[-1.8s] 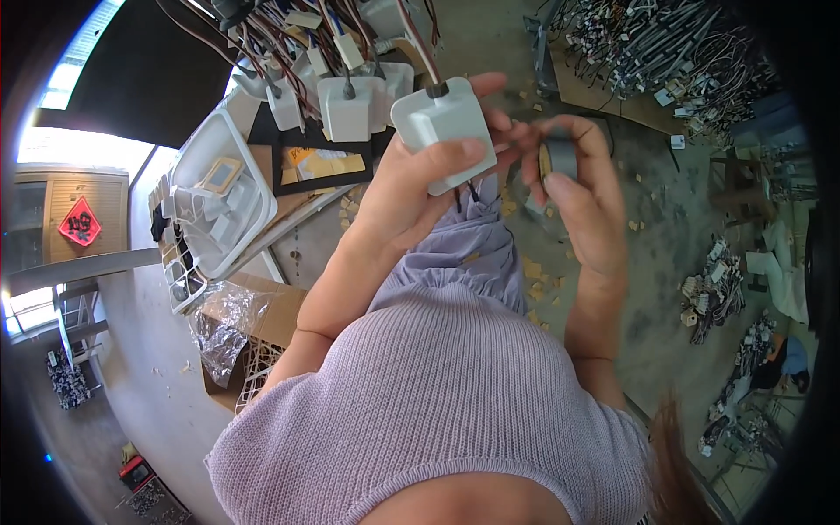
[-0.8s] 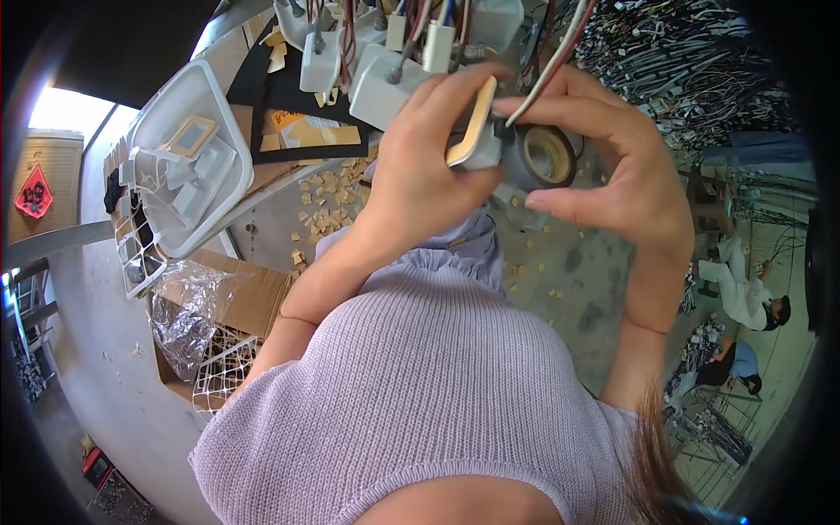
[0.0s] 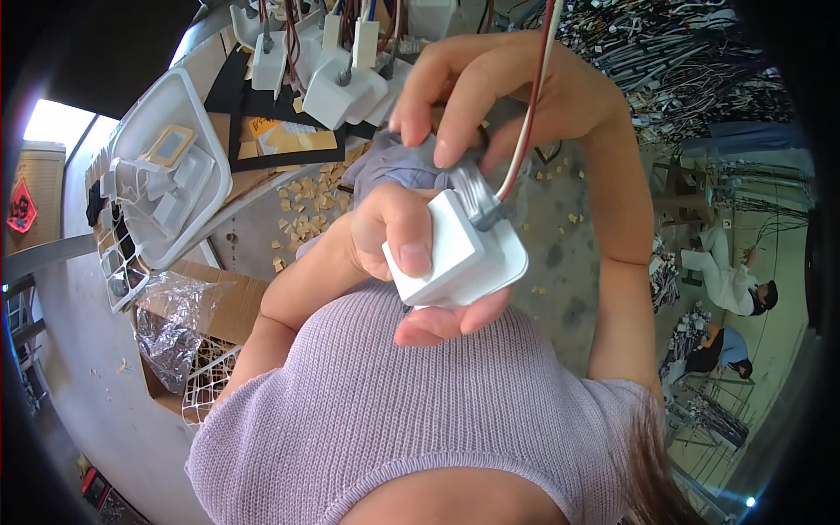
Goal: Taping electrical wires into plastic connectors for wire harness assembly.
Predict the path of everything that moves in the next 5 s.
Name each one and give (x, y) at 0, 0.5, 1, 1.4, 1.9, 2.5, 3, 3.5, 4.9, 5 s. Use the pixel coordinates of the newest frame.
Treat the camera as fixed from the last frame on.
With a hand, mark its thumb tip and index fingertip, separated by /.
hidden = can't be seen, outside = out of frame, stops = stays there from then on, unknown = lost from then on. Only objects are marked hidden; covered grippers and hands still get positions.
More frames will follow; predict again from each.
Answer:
grey tape roll: (459, 142) (517, 121) (440, 135) (502, 139) (487, 148) (480, 101) (509, 136) (442, 164) (508, 28) (582, 77)
white plastic connector housing with wires: (457, 249) (458, 172) (472, 218) (461, 214) (473, 210) (455, 165) (438, 149) (436, 215) hidden hidden
white plastic connector housing with wires: hidden hidden hidden hidden hidden hidden hidden hidden (466, 25) (527, 87)
left hand: (405, 256)/(476, 332) (456, 208)/(495, 202) (441, 239)/(504, 254) (416, 228)/(497, 273) (479, 230)/(510, 250) (481, 203)/(489, 176) (473, 192)/(476, 169) (467, 243)/(495, 221) (147, 163)/(130, 139) (361, 171)/(349, 79)
right hand: (495, 175)/(459, 163) (517, 145)/(478, 132) (547, 179)/(477, 90) (530, 205)/(467, 143) (520, 220)/(461, 109) (491, 143)/(482, 69) (520, 162)/(516, 131) (433, 199)/(386, 163) outside/(463, 7) (561, 35)/(544, 54)

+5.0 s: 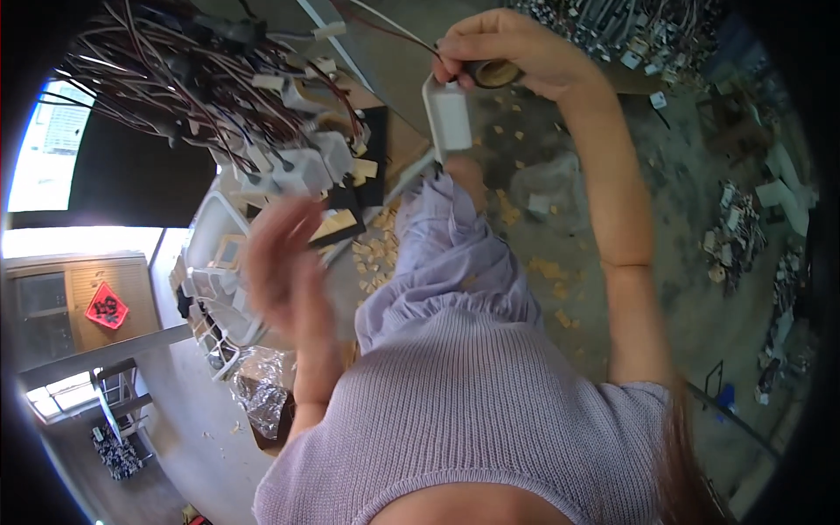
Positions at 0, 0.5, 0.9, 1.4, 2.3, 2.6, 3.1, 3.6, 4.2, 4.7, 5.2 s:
grey tape roll: (495, 71) (569, 137) (547, 143) (454, 168) (346, 207) (367, 230) (362, 199) (406, 156) (369, 222) (369, 268) (379, 217)
white plastic connector housing with wires: (448, 115) (463, 152) (434, 166) (431, 178) (440, 250) (445, 294) (448, 270) (439, 217) (443, 265) (446, 313) (420, 204)
left hand: (314, 260)/(285, 199) (450, 163)/(479, 112) (470, 205)/(470, 130) (438, 220)/(418, 140) (367, 288)/(463, 278) (362, 328)/(449, 358) (379, 313)/(465, 322) (416, 267)/(468, 233) (428, 221)/(428, 179) (370, 327)/(457, 373) (430, 222)/(424, 184)
right hand: (444, 47)/(449, 72) (575, 86)/(548, 105) (552, 126)/(529, 114) (455, 215)/(418, 144) (415, 239)/(341, 167) (430, 260)/(367, 239) (403, 220)/(390, 234) (442, 177)/(410, 195) (403, 229)/(413, 204) (441, 313)/(338, 267) (402, 173)/(415, 182)

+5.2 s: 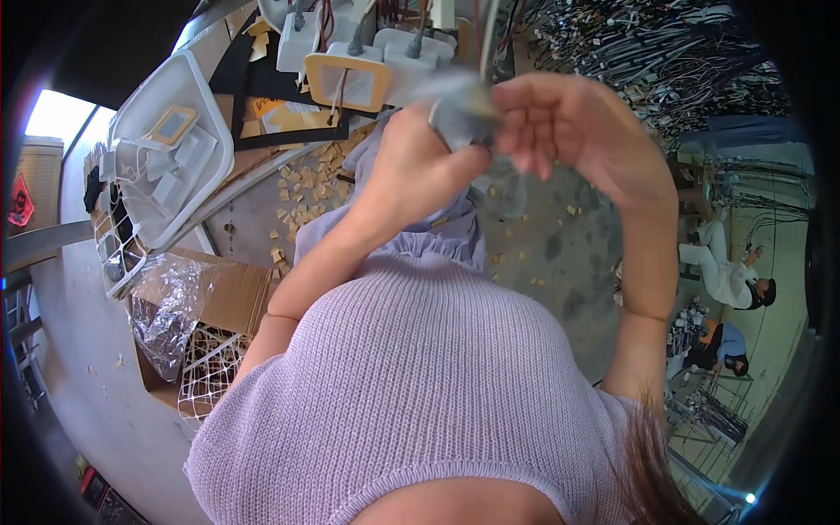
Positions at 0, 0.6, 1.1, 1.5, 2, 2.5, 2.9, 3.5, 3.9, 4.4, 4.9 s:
grey tape roll: (462, 113) (527, 104) (486, 91) (447, 86) hidden hidden hidden (635, 74) (553, 142) (588, 82) (568, 91)
white plastic connector housing with wires: (444, 129) (456, 160) (454, 164) (426, 163) (342, 199) (275, 211) (171, 95) stops
white plastic connector housing with wires: hidden hidden hidden hidden hidden hidden hidden (521, 59) (510, 57) (480, 66) (500, 82)
left hand: (484, 144)/(482, 108) (478, 128)/(517, 179) (486, 107)/(512, 142) (452, 108)/(469, 123) (394, 165)/(391, 158) (222, 245)/(239, 253) (94, 122)/(92, 96) (552, 54)/(547, 36) (549, 59)/(541, 27) (505, 97)/(505, 29) (504, 113)/(523, 39)
right hand: (560, 85)/(500, 100) (515, 137)/(501, 106) (509, 128)/(461, 27) (494, 119)/(473, 102) (413, 151)/(425, 131) (626, 138)/(586, 166) outside (643, 24)/(607, 14) (526, 140)/(509, 146) (589, 84)/(576, 58) (556, 139)/(543, 52)

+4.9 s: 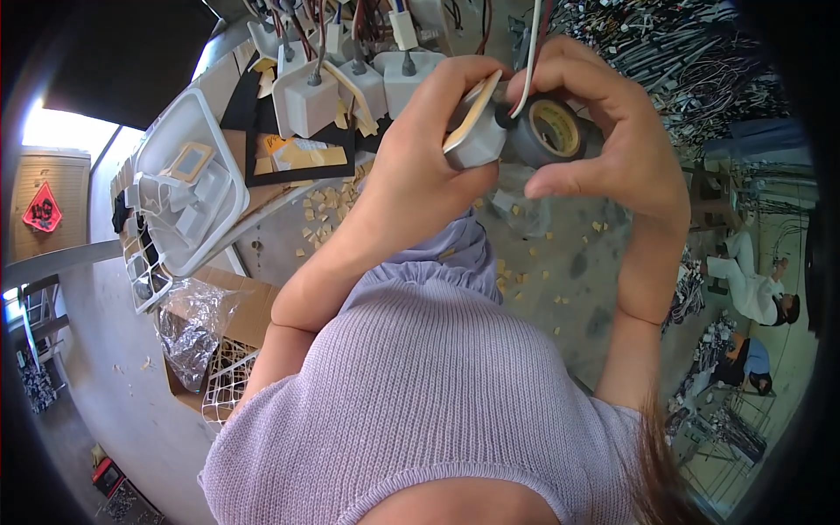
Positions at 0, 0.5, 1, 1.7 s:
grey tape roll: (547, 131) (459, 156) (503, 157) (531, 141)
white plastic connector housing with wires: (478, 126) (496, 102) (492, 263) (471, 126)
left hand: (485, 158)/(497, 75) (521, 179)/(521, 104) (451, 275)/(552, 325) (493, 167)/(501, 124)
right hand: (537, 185)/(516, 90) (562, 198)/(522, 61) (557, 213)/(487, 168) (522, 171)/(505, 121)

